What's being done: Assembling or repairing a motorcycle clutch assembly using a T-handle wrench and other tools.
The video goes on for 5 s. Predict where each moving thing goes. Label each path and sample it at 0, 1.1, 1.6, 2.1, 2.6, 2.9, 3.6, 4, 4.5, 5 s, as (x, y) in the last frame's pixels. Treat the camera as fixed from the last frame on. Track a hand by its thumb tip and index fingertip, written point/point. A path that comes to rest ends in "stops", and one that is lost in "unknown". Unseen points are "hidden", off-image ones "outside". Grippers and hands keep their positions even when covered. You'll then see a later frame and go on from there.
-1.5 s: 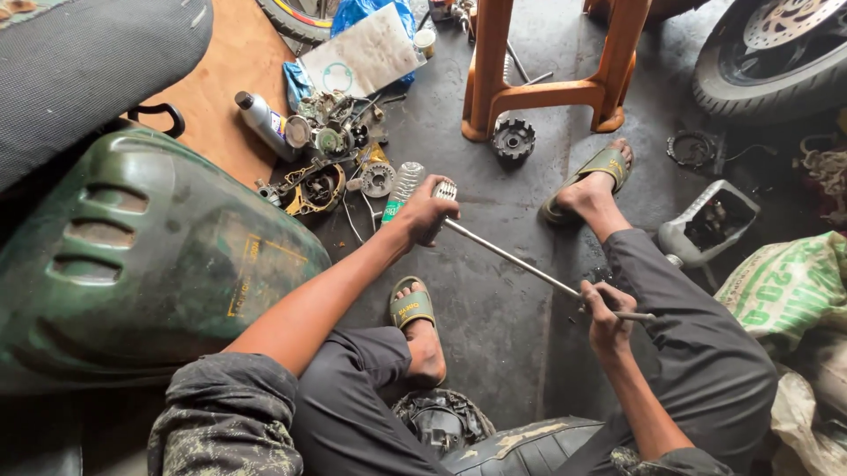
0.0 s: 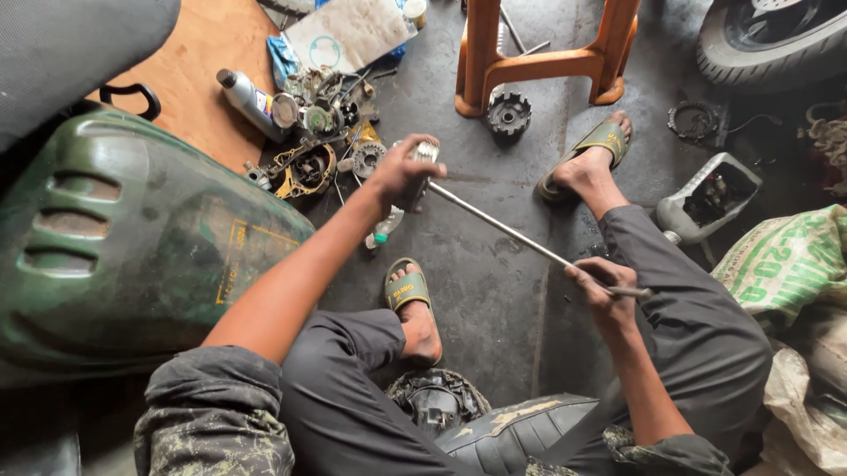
steel T-handle wrench: (516, 235) (529, 231) (527, 244) (527, 247) (528, 245) (530, 247) (531, 247) (535, 249) (532, 253) (531, 255)
clutch hub with stacked plates: (418, 172) (428, 178) (421, 196) (420, 198) (423, 198) (429, 194) (435, 191) (448, 188) (458, 194) (461, 198)
left hand: (441, 176)/(437, 147) (445, 163)/(445, 147) (438, 195)/(443, 169) (436, 198)/(445, 176) (438, 208)/(449, 179) (444, 205)/(451, 176) (451, 206)/(453, 177) (466, 211)/(461, 171) (474, 214)/(463, 175) (476, 218)/(466, 176)
right hand: (575, 268)/(573, 271) (587, 269)/(590, 270) (581, 278)/(587, 276) (580, 279)/(589, 278) (584, 275)/(583, 278) (591, 266)/(585, 284) (592, 266)/(588, 283) (587, 268)/(584, 286) (582, 271)/(581, 286) (572, 271)/(577, 288)

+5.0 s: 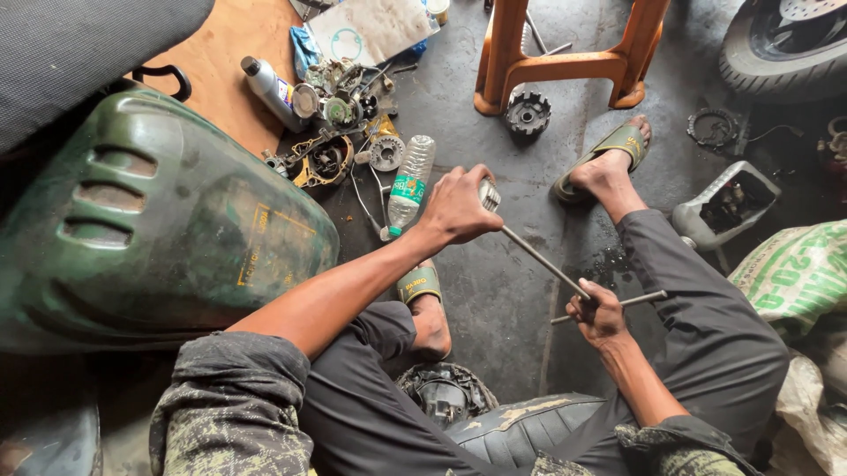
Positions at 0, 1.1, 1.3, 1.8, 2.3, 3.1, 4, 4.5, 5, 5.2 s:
steel T-handle wrench: (545, 260) (544, 243) (548, 244) (548, 243) (550, 242) (546, 251) (528, 243) (524, 243) (530, 240) (532, 249)
clutch hub with stacked plates: (482, 200) (431, 186) (439, 193) (446, 194) (447, 195) (457, 194) (441, 182) (428, 170) (439, 182) (435, 190)
left hand: (496, 220)/(487, 178) (448, 180)/(456, 159) (455, 167)/(465, 162) (468, 170)/(472, 170) (472, 173)/(473, 175) (483, 193)/(467, 183) (462, 183)/(453, 169) (448, 149)/(449, 144) (462, 164)/(462, 160) (464, 178)/(461, 164)
right hand: (587, 278)/(590, 295) (611, 275)/(609, 284) (613, 278)/(615, 287) (610, 277)/(612, 285) (610, 276)/(613, 284) (609, 267)/(604, 288) (585, 270)/(579, 281) (585, 286)/(585, 285) (587, 284)/(593, 284) (585, 288)/(595, 287)

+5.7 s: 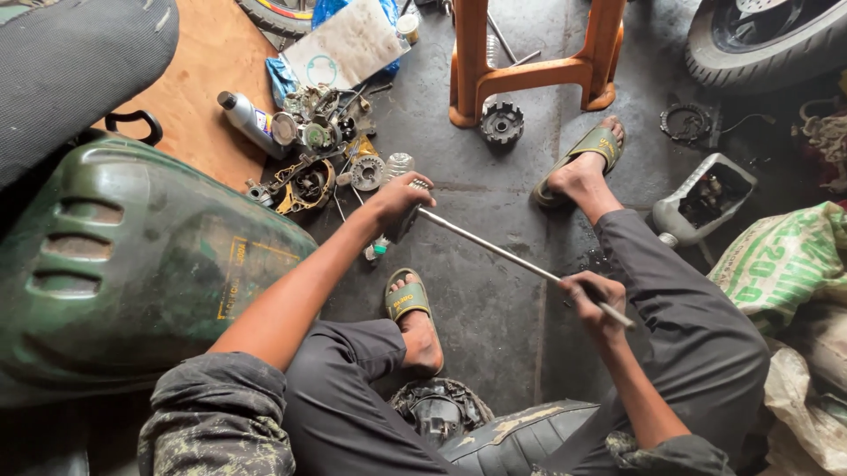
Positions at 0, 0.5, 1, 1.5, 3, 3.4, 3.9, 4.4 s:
steel T-handle wrench: (502, 251) (500, 256) (502, 263) (507, 266) (497, 288) (509, 298) (521, 227) (521, 227)
clutch hub with stacked plates: (408, 209) (414, 203) (416, 208) (415, 211) (341, 170) (365, 199) (465, 274) (526, 300)
left hand: (431, 203)/(431, 189) (433, 206)/(434, 197) (439, 211)/(434, 202) (440, 213)/(432, 204) (375, 166)/(343, 139) (396, 209)/(379, 178) (490, 294)/(480, 256) (545, 261)/(530, 221)
right hand: (565, 284)/(564, 282) (573, 274)/(571, 291) (565, 278)/(564, 298) (565, 277)/(565, 294) (553, 280)/(555, 276) (560, 291)/(570, 285) (527, 275)/(546, 261) (560, 291)/(517, 274)

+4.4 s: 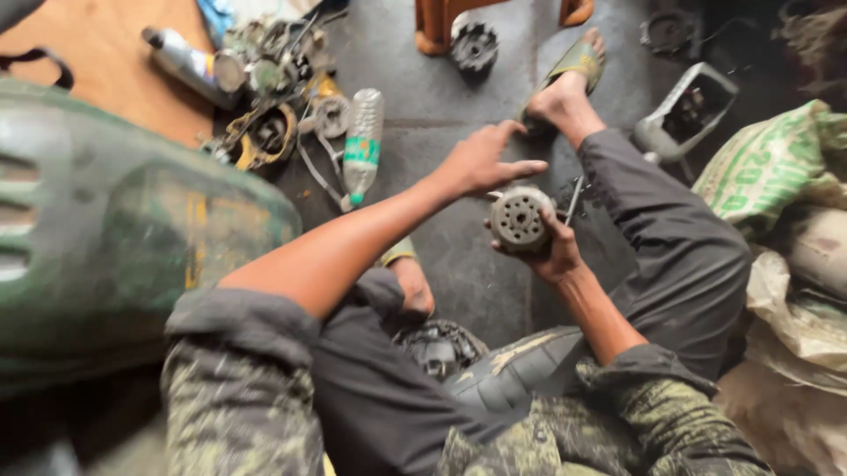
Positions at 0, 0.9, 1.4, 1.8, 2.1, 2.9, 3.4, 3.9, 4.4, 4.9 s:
clutch hub with stacked plates: (521, 219) (516, 177) (482, 164) (466, 176) (468, 176) (546, 182) (546, 202) (556, 210) (548, 167) (583, 132)
slotted clutch basket with gear: (474, 48) (474, 48) (474, 48) (474, 48) (474, 48) (474, 48) (474, 48) outside (478, 100) (486, 95)
left hand: (540, 176)/(521, 140) (517, 241)/(542, 98) (512, 236)/(485, 101) (496, 243)/(487, 115) (492, 247)/(489, 116) (499, 194)/(496, 150) (423, 6)/(393, 13) (406, 6)/(404, 11) (418, 100)/(463, 61) (460, 58)/(479, 35)
right hand: (555, 204)/(510, 196) (583, 160)/(514, 134) (522, 197)/(528, 100) (504, 170)/(487, 93) (500, 173)/(482, 102) (578, 157)/(548, 146) (587, 170)/(545, 163) (606, 180)/(560, 167) (586, 146)/(561, 134) (636, 118)/(601, 93)

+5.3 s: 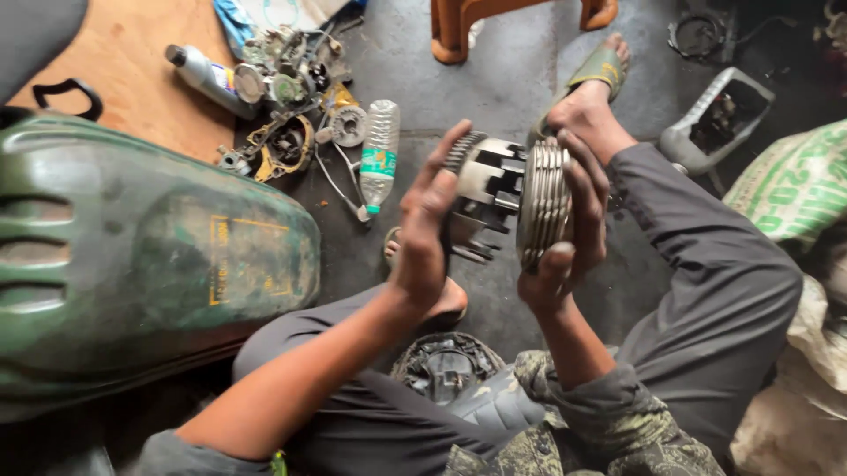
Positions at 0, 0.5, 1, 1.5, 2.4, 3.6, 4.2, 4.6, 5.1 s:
clutch hub with stacked plates: (545, 205) (491, 259) (477, 278) (460, 280) (482, 270) (474, 263) (471, 268) (464, 275) (457, 278)
slotted clutch basket with gear: (482, 196) (470, 234) (459, 251) (459, 247) (467, 253) (471, 243) (466, 250) (460, 256) (461, 255)
left hand: (446, 172)/(470, 123) (415, 254)/(425, 185) (383, 295)/(398, 215) (380, 257)/(404, 192) (378, 283)/(394, 217) (391, 257)/(401, 202) (385, 267)/(398, 212) (373, 293)/(388, 224) (380, 288)/(395, 223)
right hand: (575, 246)/(572, 158) (505, 323)/(522, 219) (484, 341)/(508, 237) (479, 352)/(489, 256) (503, 343)/(503, 261) (497, 328)/(497, 223) (497, 327)/(491, 227) (490, 338)/(484, 236) (474, 348)/(474, 262)

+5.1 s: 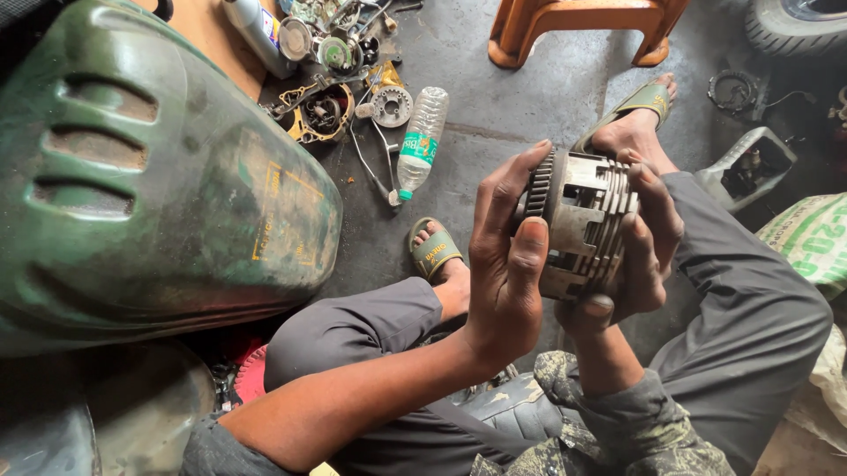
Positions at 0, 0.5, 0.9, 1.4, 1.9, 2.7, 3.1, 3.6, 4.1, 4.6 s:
clutch hub with stacked plates: (609, 229) (605, 226) (570, 219) (600, 242) (584, 260) (579, 267) (572, 264) (573, 267) (570, 261) (586, 277)
slotted clutch basket with gear: (566, 222) (563, 219) (529, 207) (562, 216) (579, 219) (583, 230) (580, 226) (582, 233) (579, 229) (591, 244)
left hand: (532, 221)/(538, 159) (528, 220)/(535, 155) (483, 187)/(518, 131) (516, 197)/(550, 144) (522, 189)/(560, 184) (583, 299)/(547, 201) (578, 294)/(548, 193) (580, 271)/(529, 201) (576, 264)/(524, 198) (591, 238)/(564, 208)
right hand: (613, 311)/(641, 211) (605, 304)/(632, 198) (603, 268)/(614, 165) (614, 280)/(595, 160) (551, 296)/(640, 193) (574, 302)/(672, 201) (572, 298)/(620, 200) (581, 300)/(624, 213) (602, 282)/(624, 215) (538, 278)/(618, 217)

